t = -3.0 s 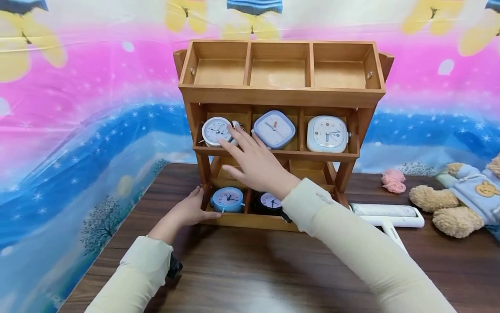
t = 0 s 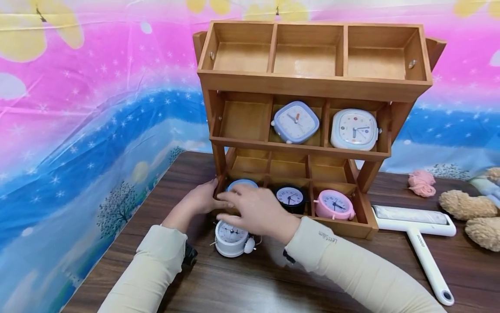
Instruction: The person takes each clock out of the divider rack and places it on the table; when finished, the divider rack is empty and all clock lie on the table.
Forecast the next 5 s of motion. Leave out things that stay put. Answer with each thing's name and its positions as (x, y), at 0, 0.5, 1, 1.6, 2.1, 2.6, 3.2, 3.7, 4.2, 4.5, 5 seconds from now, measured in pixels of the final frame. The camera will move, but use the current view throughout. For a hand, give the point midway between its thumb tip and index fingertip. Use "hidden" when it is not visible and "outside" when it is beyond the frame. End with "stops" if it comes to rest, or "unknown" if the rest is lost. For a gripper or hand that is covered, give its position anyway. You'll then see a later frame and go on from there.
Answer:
lavender square clock: (296, 123) (289, 119) (292, 121) (285, 125) (284, 207) (287, 246) stops
right hand: (216, 204) (263, 121) (277, 121) (270, 124) (267, 201) (272, 242) (272, 242) (281, 177) (328, 118) stops

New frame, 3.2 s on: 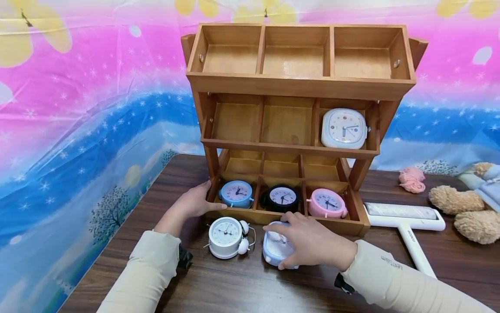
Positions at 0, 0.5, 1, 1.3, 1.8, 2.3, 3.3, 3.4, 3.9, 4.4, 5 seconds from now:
white rounded-square clock: (344, 129) (344, 129) (343, 128) (342, 127) (342, 125) (337, 133) (344, 244) (344, 244) (342, 252) (341, 255) (333, 260)
right hand: (265, 242) (273, 177) (318, 118) (320, 125) (318, 122) (313, 131) (317, 238) (317, 239) (315, 246) (308, 241) (236, 202)

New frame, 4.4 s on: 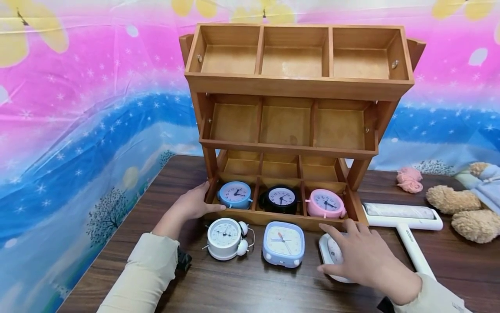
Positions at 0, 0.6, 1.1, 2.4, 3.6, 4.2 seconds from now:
blue twin-bell alarm clock: (234, 194) (234, 194) (231, 196) (215, 261) (218, 286) (220, 283)
right hand: (307, 242) (234, 202) (217, 189) (201, 256) (198, 273) (255, 193)

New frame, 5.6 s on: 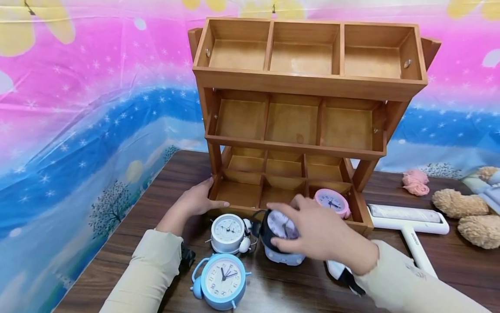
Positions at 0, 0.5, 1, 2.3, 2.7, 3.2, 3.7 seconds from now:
black twin-bell alarm clock: (280, 230) (277, 286) (285, 295) (289, 289) stops
pink twin-bell alarm clock: (331, 203) (331, 203) (331, 203) (327, 203) (329, 203) (343, 212) (363, 299)
right hand: (263, 220) (258, 282) (267, 294) (305, 197) (310, 195) (320, 206) (332, 284)

